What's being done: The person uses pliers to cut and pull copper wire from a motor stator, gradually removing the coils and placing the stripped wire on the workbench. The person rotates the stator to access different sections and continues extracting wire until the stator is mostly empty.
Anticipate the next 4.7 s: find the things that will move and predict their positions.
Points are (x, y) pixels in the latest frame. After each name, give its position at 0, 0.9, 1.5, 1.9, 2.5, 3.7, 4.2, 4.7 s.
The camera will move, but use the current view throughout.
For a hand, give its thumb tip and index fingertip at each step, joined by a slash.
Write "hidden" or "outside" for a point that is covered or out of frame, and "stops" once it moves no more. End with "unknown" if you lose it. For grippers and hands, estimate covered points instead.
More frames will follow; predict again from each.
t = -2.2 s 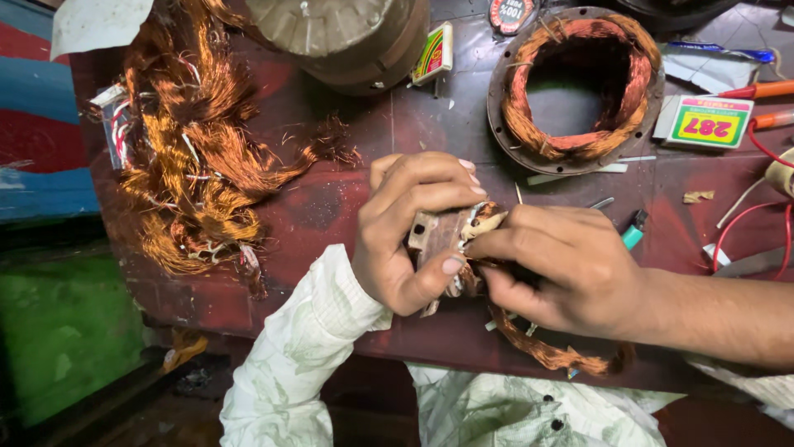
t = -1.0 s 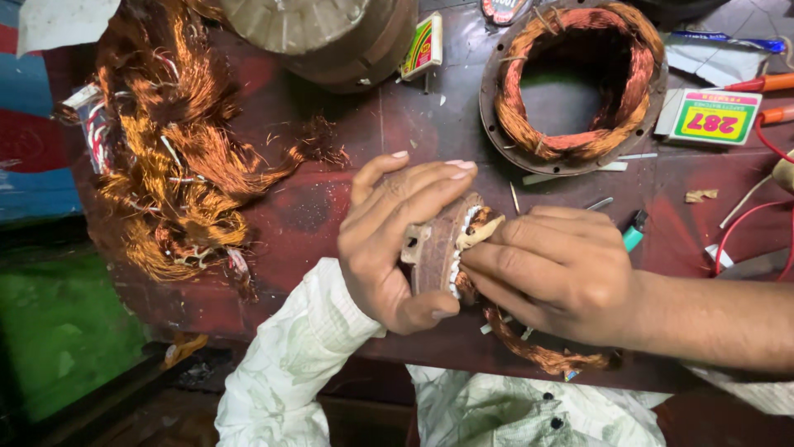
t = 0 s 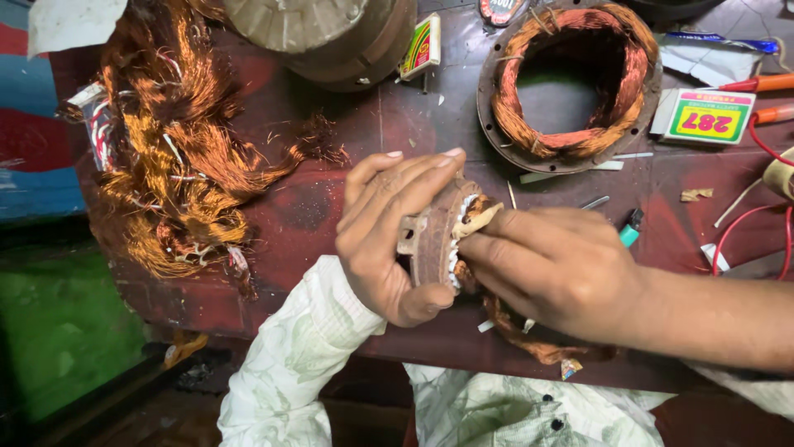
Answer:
small rusty motor stator: (444, 242) (485, 240) (490, 267) (493, 269) (501, 272) (426, 228) (410, 227) (409, 250)
long loop of copper winding: (533, 345) (569, 324) (565, 343) (568, 327) (589, 317) (340, 321) (353, 266) (460, 230)
left hand: (452, 295)/(441, 165) (456, 309)/(414, 251) (456, 281)/(456, 255) (456, 262)/(470, 236) (428, 254)/(412, 250) (364, 267)/(417, 143) (356, 326)/(400, 153) (408, 334)/(386, 148)
right hand: (475, 273)/(466, 245) (518, 233)/(526, 210) (521, 268)/(488, 197) (526, 275)/(483, 204) (531, 286)/(486, 215) (483, 248)/(468, 202) (474, 305)/(438, 262) (531, 315)/(506, 295)

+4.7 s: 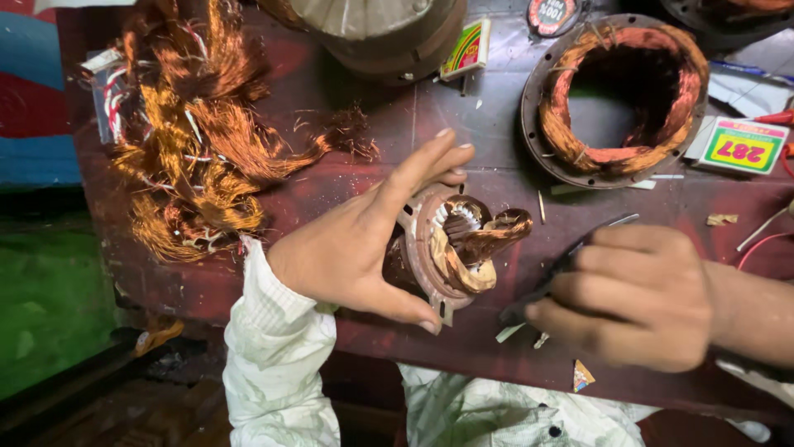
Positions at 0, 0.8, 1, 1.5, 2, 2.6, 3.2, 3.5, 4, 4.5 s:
small rusty motor stator: (444, 248) (458, 260) (467, 269) (470, 265) (473, 265) (493, 272) (488, 270) (488, 268) (488, 266) (480, 269)
long loop of copper winding: (499, 232) (500, 230) (497, 235) (499, 229) (505, 230) (512, 234) (512, 246) (509, 250) (510, 254) (493, 234)
left hand: (432, 333)/(434, 142) (452, 348)/(466, 171) (468, 355)/(477, 183) (467, 351)/(475, 167) (468, 357)/(481, 169) (493, 370)/(496, 192) (482, 371)/(484, 173) (482, 362)/(484, 166) (480, 365)/(488, 165) (486, 371)/(478, 167)
right hand: (558, 322)/(540, 300) (531, 265)/(542, 244) (517, 265)/(530, 247) (507, 261)/(522, 244) (531, 267)/(545, 242) (510, 273)/(507, 249) (538, 261)/(533, 224) (529, 258)/(519, 234) (526, 261)/(518, 242) (540, 287)/(499, 274)

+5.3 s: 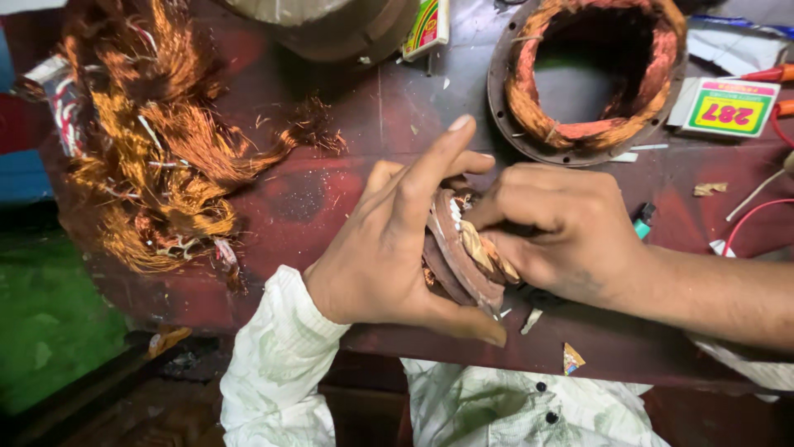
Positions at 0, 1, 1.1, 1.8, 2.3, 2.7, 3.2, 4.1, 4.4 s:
small rusty motor stator: (464, 251) (484, 239) (481, 232) (490, 213) (492, 218) (488, 218) (485, 225) (482, 231) (483, 233)
long loop of copper winding: hidden (371, 288) (369, 286) (340, 256) (348, 262) (352, 298) (369, 270) (330, 294) (330, 285)
left hand: (492, 351)/(445, 137) (457, 317)/(405, 267) (442, 299)/(407, 265) (254, 317)/(266, 301) (247, 316)/(262, 282) (459, 361)/(473, 349) (381, 252)/(348, 237) (464, 301)/(448, 270) (443, 272)/(441, 245)
right hand: (481, 242)/(483, 226) (523, 287)/(512, 195) (513, 272)/(510, 191) (544, 221)/(532, 175) (552, 220)/(536, 176) (547, 220)/(533, 175) (543, 228)/(524, 181) (537, 234)/(522, 183) (537, 238)/(523, 187)

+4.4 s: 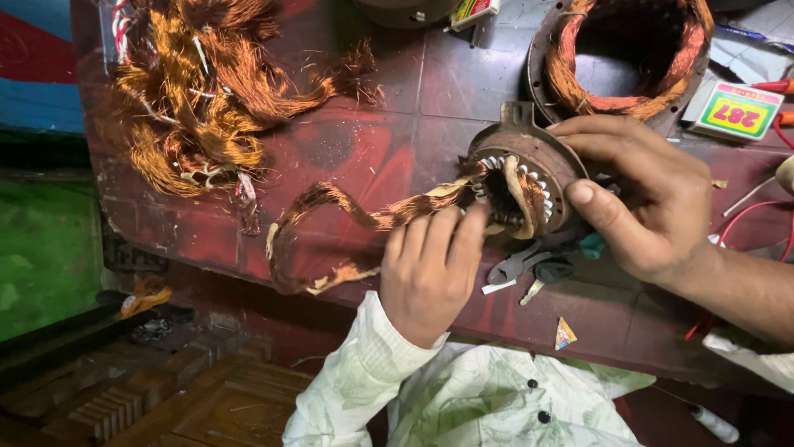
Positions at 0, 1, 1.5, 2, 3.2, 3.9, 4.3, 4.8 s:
small rusty motor stator: (524, 183) (521, 188) (520, 188) (517, 192) (473, 225) (463, 234) (445, 237) (504, 228)
long loop of copper winding: (362, 223) (361, 227) (372, 265) (362, 244) (328, 232) (332, 213) (335, 159) (404, 75)
left hand: (470, 230)/(476, 197) (445, 210)/(431, 193) (454, 237)/(464, 221) (459, 244)/(467, 210) (438, 267)/(453, 237) (483, 327)/(396, 215) (452, 280)/(376, 189) (486, 215)/(444, 117)
right hand: (578, 185)/(567, 144) (575, 189)/(567, 149) (571, 188)/(563, 148) (566, 193)/(561, 151) (501, 309)/(522, 206) (549, 275)/(532, 251) (532, 291)/(500, 254) (542, 271)/(525, 246)

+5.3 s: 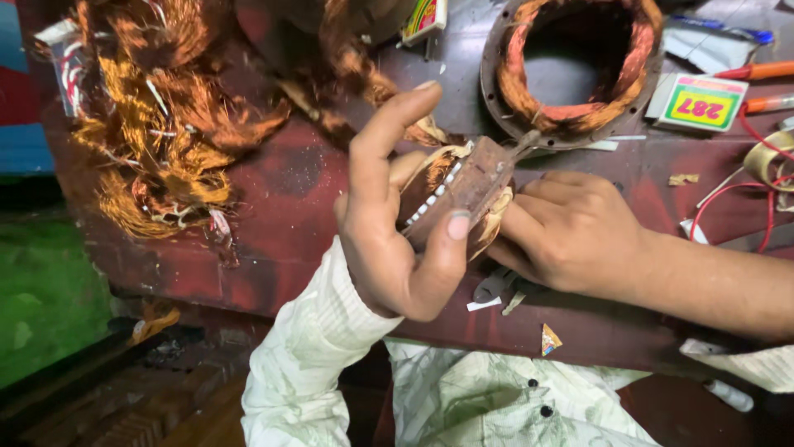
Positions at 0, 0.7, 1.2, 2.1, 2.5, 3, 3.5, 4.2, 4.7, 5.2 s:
small rusty motor stator: (462, 196) (449, 190) (462, 196) (467, 191) (470, 190) (463, 183) (447, 186) (442, 181) (454, 182) (451, 178)
long loop of copper winding: (347, 72) (320, 80) (334, 88) (341, 92) (342, 98) (346, 85) (327, 86) (321, 90) (330, 90) (314, 92)
left hand: (449, 209)/(404, 99) (417, 232)/(376, 149) (433, 234)/(405, 160) (430, 216)/(427, 165) (436, 215)/(433, 163) (418, 195)/(425, 150) (400, 159)/(402, 116) (469, 184)/(354, 87) (476, 189)/(420, 100) (466, 179)/(415, 94)
right hand: (487, 242)/(501, 219) (479, 241)/(491, 201) (501, 216)/(506, 198) (496, 236)/(493, 202) (491, 221)/(493, 194) (502, 229)/(499, 206) (510, 224)/(513, 225) (493, 185)/(506, 166) (493, 207)/(510, 199) (503, 201)/(509, 155)

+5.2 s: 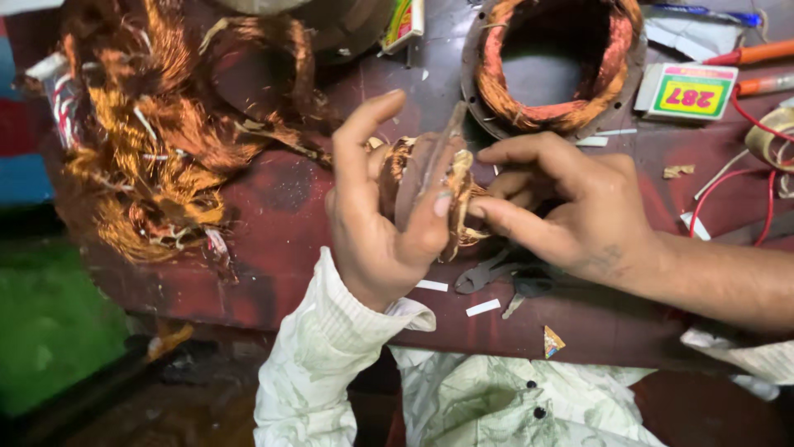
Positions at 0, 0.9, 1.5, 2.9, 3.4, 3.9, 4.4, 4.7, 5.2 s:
small rusty motor stator: (429, 186) (441, 192) (454, 178) (476, 182) (483, 184) (467, 185) (457, 193) (453, 188) (455, 203)
long loop of copper winding: (285, 109) (296, 117) (286, 189) (314, 263) (298, 226) (292, 241) (293, 272) (287, 248) (296, 285)
left hand: (440, 188)/(387, 105) (477, 231)/(406, 124) (477, 207)/(412, 153) (389, 277)/(387, 260) (381, 241)/(365, 242) (352, 270)/(352, 255) (418, 259)/(404, 237) (399, 239)/(386, 231) (422, 272)/(394, 255)
right hand: (486, 205)/(490, 158) (485, 222)/(469, 199) (488, 193)/(486, 161) (531, 182)/(496, 131) (541, 178)/(498, 134) (514, 184)/(494, 133) (498, 198)/(474, 141) stops

